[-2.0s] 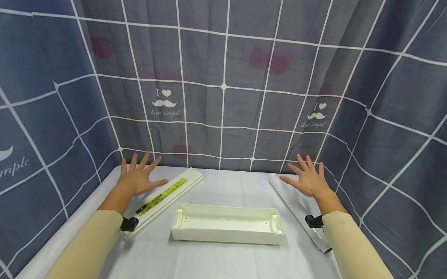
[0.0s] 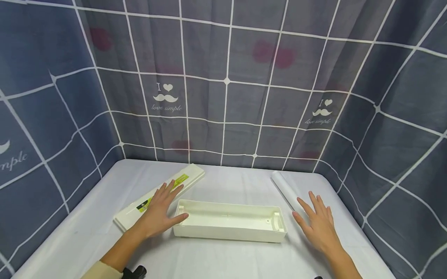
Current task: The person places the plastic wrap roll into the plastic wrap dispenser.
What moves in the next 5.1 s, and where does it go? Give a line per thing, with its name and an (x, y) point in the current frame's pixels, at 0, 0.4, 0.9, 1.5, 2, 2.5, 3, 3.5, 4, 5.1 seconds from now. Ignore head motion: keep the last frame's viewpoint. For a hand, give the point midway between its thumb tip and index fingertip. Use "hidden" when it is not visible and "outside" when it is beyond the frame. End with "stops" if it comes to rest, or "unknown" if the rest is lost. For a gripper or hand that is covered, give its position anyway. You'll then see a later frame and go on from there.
plastic wrap roll: (298, 208) (298, 208) (298, 208) (298, 208) (298, 208) (299, 208) (298, 209) (298, 208) (298, 207) (288, 201)
left hand: (182, 201) (184, 205) (185, 214) (182, 216) (183, 216) (185, 217) stops
right hand: (296, 209) (304, 212) (314, 220) (317, 227) (315, 226) (314, 225) (313, 225) (313, 225) (314, 224) (307, 218)

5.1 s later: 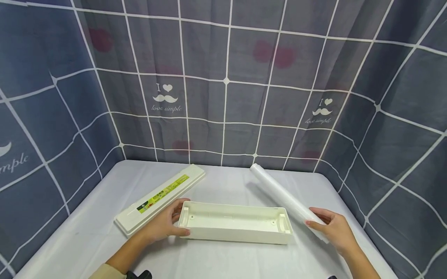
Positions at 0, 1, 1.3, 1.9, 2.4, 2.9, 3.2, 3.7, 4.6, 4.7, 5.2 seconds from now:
plastic wrap roll: (288, 201) (272, 196) (268, 196) (257, 200) (248, 204) (240, 210) (236, 211) (234, 215) (234, 218) stops
right hand: (307, 217) (296, 213) (292, 212) (283, 213) (277, 215) (269, 217) (266, 218) (263, 220) (260, 221) stops

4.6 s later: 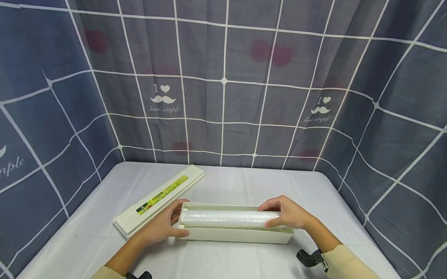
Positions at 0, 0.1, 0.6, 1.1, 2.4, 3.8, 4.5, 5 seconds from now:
right hand: (260, 221) (260, 222) (260, 223) (260, 223) (262, 222) (287, 217) (286, 220) (283, 222)

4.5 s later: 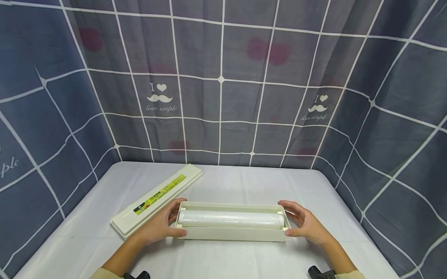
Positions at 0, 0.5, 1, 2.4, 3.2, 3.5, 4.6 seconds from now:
left hand: (184, 218) (178, 218) (166, 218) (129, 222) stops

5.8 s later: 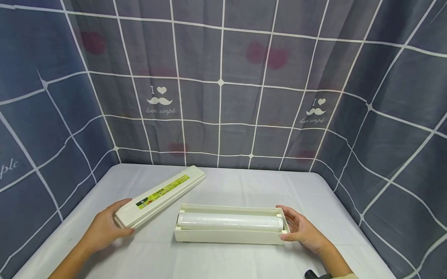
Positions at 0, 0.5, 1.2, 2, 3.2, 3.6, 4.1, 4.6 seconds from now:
white dispenser lid with green label: (163, 194) (167, 191) (180, 186) (202, 188) (219, 196) (223, 199) (226, 202) (226, 205)
left hand: (129, 218) (132, 214) (144, 208) (162, 207) (175, 211) (178, 214) stops
right hand: (279, 224) (279, 224) (279, 223) (280, 223) (273, 196) (270, 191) (271, 196) (272, 201)

